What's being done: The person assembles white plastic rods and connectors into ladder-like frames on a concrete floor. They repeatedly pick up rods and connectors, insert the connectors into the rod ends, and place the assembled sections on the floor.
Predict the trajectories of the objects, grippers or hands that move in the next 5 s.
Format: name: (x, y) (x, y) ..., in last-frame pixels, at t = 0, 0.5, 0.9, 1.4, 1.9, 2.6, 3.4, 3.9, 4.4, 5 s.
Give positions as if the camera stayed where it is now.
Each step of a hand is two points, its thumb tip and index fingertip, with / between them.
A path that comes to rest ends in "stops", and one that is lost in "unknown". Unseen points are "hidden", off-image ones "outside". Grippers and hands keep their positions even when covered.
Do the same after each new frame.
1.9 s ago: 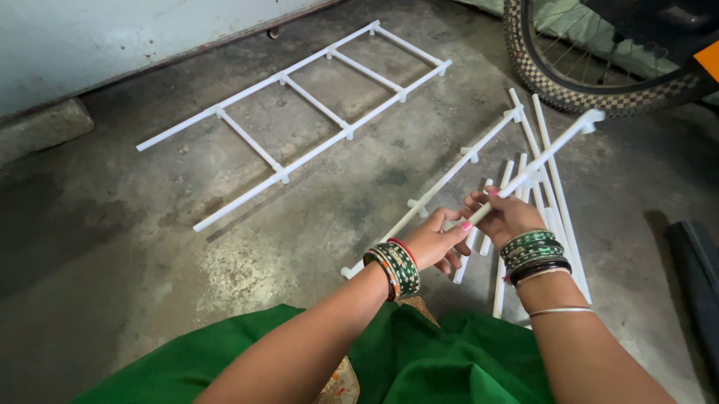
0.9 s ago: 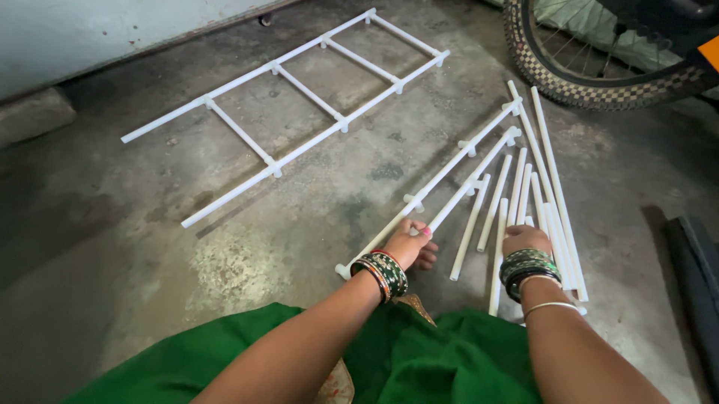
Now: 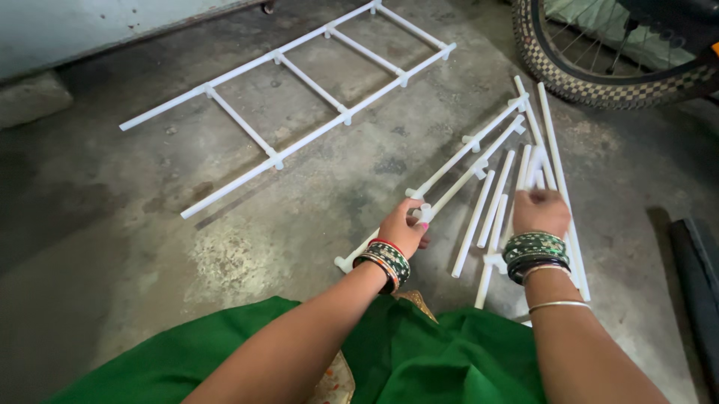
white rod assembly with two connectors: (477, 166) (486, 160) (513, 159) (547, 162) (583, 194) (606, 166) (601, 165) (612, 127) (591, 156) (553, 160)
short white plastic rod: (531, 176) (444, 191) (460, 186) (478, 212) (465, 199) (487, 212) (507, 209) (497, 219) (476, 214) (444, 249)
white plastic connector: (420, 213) (453, 209) (478, 205) (491, 191) (504, 187) (523, 191) (525, 189) (530, 183) (503, 193) (480, 204)
left hand: (425, 223)/(423, 204) (437, 223)/(435, 207) (452, 204)/(449, 206) (442, 216)/(436, 218) (438, 205)/(436, 205) (456, 216)/(454, 220) (467, 227)/(466, 219) (473, 225)/(479, 244) (466, 224)/(456, 218) (432, 209)/(427, 206)
right hand: (523, 192)/(532, 195) (468, 196)/(460, 207) (488, 191)/(476, 191) (505, 179)/(495, 180) (518, 180)/(514, 177) (526, 183)/(530, 177) (534, 180)/(535, 178) (545, 169)/(540, 169) (516, 183)/(506, 179) (494, 196)/(485, 192)

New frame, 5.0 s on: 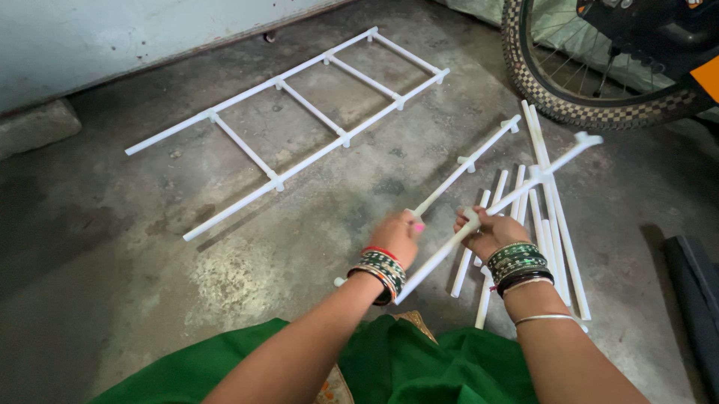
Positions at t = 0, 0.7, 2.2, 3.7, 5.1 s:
white rod assembly with two connectors: (537, 177) (504, 179) (525, 175) (517, 173) (525, 183)
long white rail with four connectors: (442, 187) (394, 178) (377, 161) stops
short white plastic rod: (428, 267) (416, 285) (420, 246) (416, 254) (406, 252)
white plastic connector: (470, 221) (448, 231) (449, 223) (442, 232) (436, 230)
left hand: (422, 226)/(417, 224) (354, 224)/(347, 227) (428, 237)/(428, 240) (430, 243)/(429, 261) (413, 251)/(416, 261)
right hand: (482, 213)/(474, 209) (456, 222)/(452, 222) (459, 215)/(452, 218) (451, 218)/(444, 217) (473, 212)/(462, 211)

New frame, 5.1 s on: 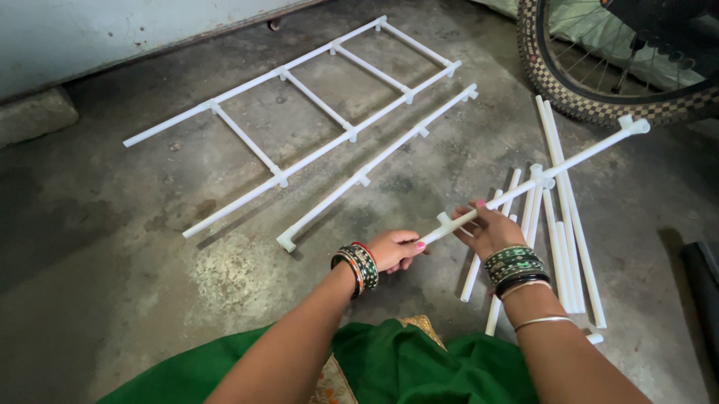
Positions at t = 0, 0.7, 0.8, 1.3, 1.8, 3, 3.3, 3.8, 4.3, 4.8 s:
white rod assembly with two connectors: (541, 177) (511, 168) (508, 158) (508, 155) (514, 168) (540, 175) (551, 192) (557, 204) (540, 170) (555, 193)
short white plastic rod: (415, 246) (413, 267) (409, 275) (408, 285) (409, 257) (402, 291) (409, 274) (374, 260) (374, 263) (378, 249)
white plastic connector: (446, 223) (436, 233) (435, 234) (438, 235) (431, 231) (449, 250) (451, 248) (445, 236) (439, 230) (441, 231)
left hand: (423, 245)/(425, 255) (439, 241)/(432, 234) (443, 245)/(434, 233) (451, 239)/(441, 240) (438, 237)/(436, 240) (450, 229)/(459, 253) (459, 248)/(457, 255) (457, 256)/(442, 229) (456, 245)/(435, 219) (450, 245)/(439, 221)
right hand: (485, 206)/(474, 205) (457, 212)/(457, 210) (456, 209)/(454, 210) (460, 204)/(454, 210) (515, 197)/(494, 189) (520, 185)/(507, 202) (511, 199)/(506, 211) (516, 203)/(501, 204) (481, 200)/(478, 198) (494, 206)/(493, 203)

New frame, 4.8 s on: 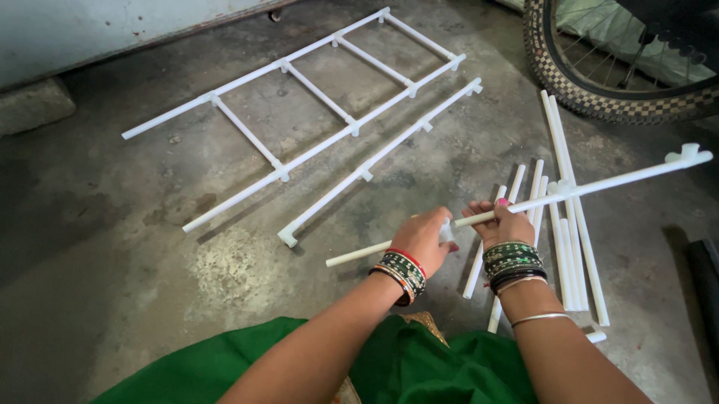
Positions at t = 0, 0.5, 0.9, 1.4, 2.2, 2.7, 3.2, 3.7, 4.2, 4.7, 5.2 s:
white rod assembly with two connectors: (564, 194) (554, 185) (551, 185) (559, 185) (550, 167) (548, 186) (548, 195) (544, 192) (550, 190) (538, 195) (542, 198)
short white plastic rod: (382, 247) (376, 259) (377, 248) (377, 247) (428, 228) (367, 271) (381, 259) (371, 261) (374, 254) (368, 269) (378, 263)
left hand: (456, 245)/(445, 220) (446, 241)/(444, 219) (437, 235)/(442, 221) (433, 231)/(447, 217) (445, 221)/(448, 224) (462, 238)/(448, 231) (459, 240)/(443, 221) (455, 241)/(434, 240) (452, 236)/(434, 235) (444, 239)/(437, 236) (452, 245)/(436, 230)
right hand: (500, 205)/(499, 202) (494, 198)/(488, 201) (491, 199)/(486, 200) (498, 198)/(493, 197) (492, 192)/(491, 190) (489, 205)/(486, 207) (489, 207)/(486, 208) (486, 206)/(482, 204) (488, 205)/(484, 204) (484, 209)/(477, 211) (486, 213)/(480, 215)

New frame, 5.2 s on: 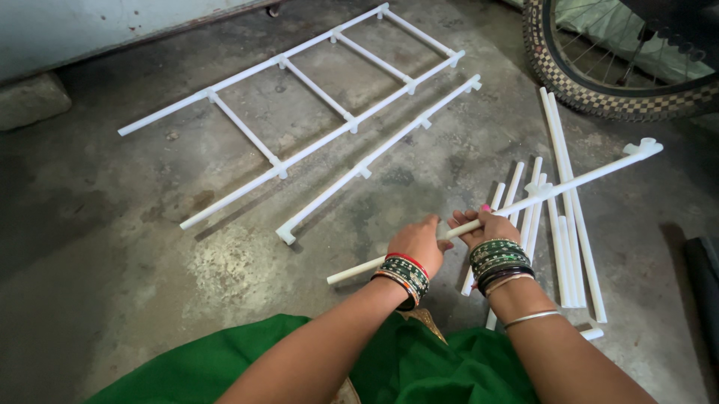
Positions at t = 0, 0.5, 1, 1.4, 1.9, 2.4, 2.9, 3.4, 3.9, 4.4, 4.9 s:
white rod assembly with two connectors: (540, 195) (538, 194) (534, 182) (546, 185) (539, 175) (566, 208) (633, 188) (518, 204) (504, 204) stops
short white plastic rod: (376, 263) (347, 277) (387, 268) (422, 260) (387, 283) (381, 260) (409, 258) (428, 224) (382, 262) (445, 246) (371, 255)
white plastic connector: (443, 237) (433, 232) (435, 233) (455, 238) (451, 236) (471, 237) (439, 246) (448, 216) (466, 228) (525, 218) (466, 241)
short white plastic rod: (482, 241) (482, 241) (482, 241) (482, 241) (482, 241) (482, 241) (482, 241) (482, 241) (482, 241) (436, 202) (401, 197)
left hand: (451, 244)/(435, 229) (451, 239)/(434, 241) (447, 244)/(435, 250) (462, 235)/(458, 262) (459, 232)/(453, 264) (462, 248)/(460, 238) (432, 238)/(441, 262) (437, 222)/(433, 225) (463, 237)/(453, 233) (458, 229)/(458, 250) (411, 231)/(414, 220)
right hand: (484, 211)/(479, 213) (482, 209)/(474, 212) (479, 208)/(475, 208) (497, 200)/(502, 204) (507, 191)/(503, 204) (545, 208)/(523, 217) (619, 202)/(588, 207) (492, 221)/(480, 220) (485, 207)/(482, 221) (571, 192)/(547, 198) (496, 215)/(488, 218)

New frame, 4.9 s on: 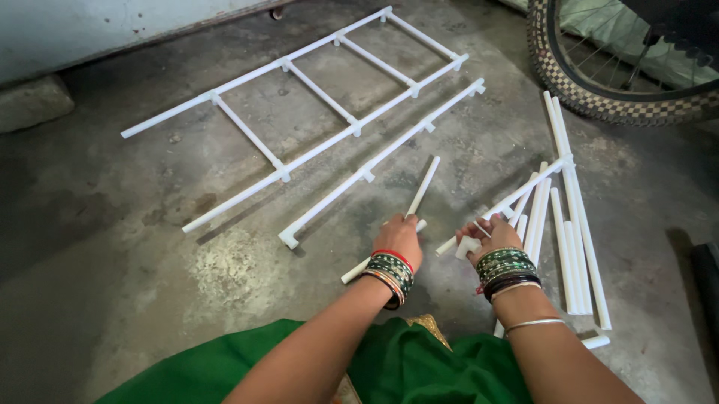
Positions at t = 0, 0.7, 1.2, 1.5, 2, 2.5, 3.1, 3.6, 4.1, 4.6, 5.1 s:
white rod assembly with two connectors: (502, 206) (502, 206) (514, 200) (523, 194) (551, 194) (542, 193) (540, 194) (523, 201) (555, 180) (543, 173) (547, 174)
short white plastic rod: (376, 259) (426, 301) stops
white plastic connector: (467, 245) (435, 227) (431, 230) (442, 230) (445, 220) (445, 220) (443, 220) (451, 222) stops
left hand: (412, 235)/(416, 224) (437, 233)/(438, 223) (433, 234)/(431, 222) (443, 234)/(441, 225) (456, 220)/(455, 221) (450, 226)/(441, 225) (446, 220)/(439, 222) (447, 229)/(444, 215) (446, 210)/(451, 204) (450, 228)/(443, 228) (453, 235)/(441, 227)
right hand: (497, 218)/(490, 222) (497, 213)/(488, 213) (474, 224)/(472, 222) (481, 210)/(475, 207) (487, 205)/(485, 201) (481, 202)/(473, 204) (476, 201)/(468, 204) (476, 202)/(464, 205) (486, 194)/(480, 197) (478, 198)/(476, 197) (477, 200)/(474, 200)

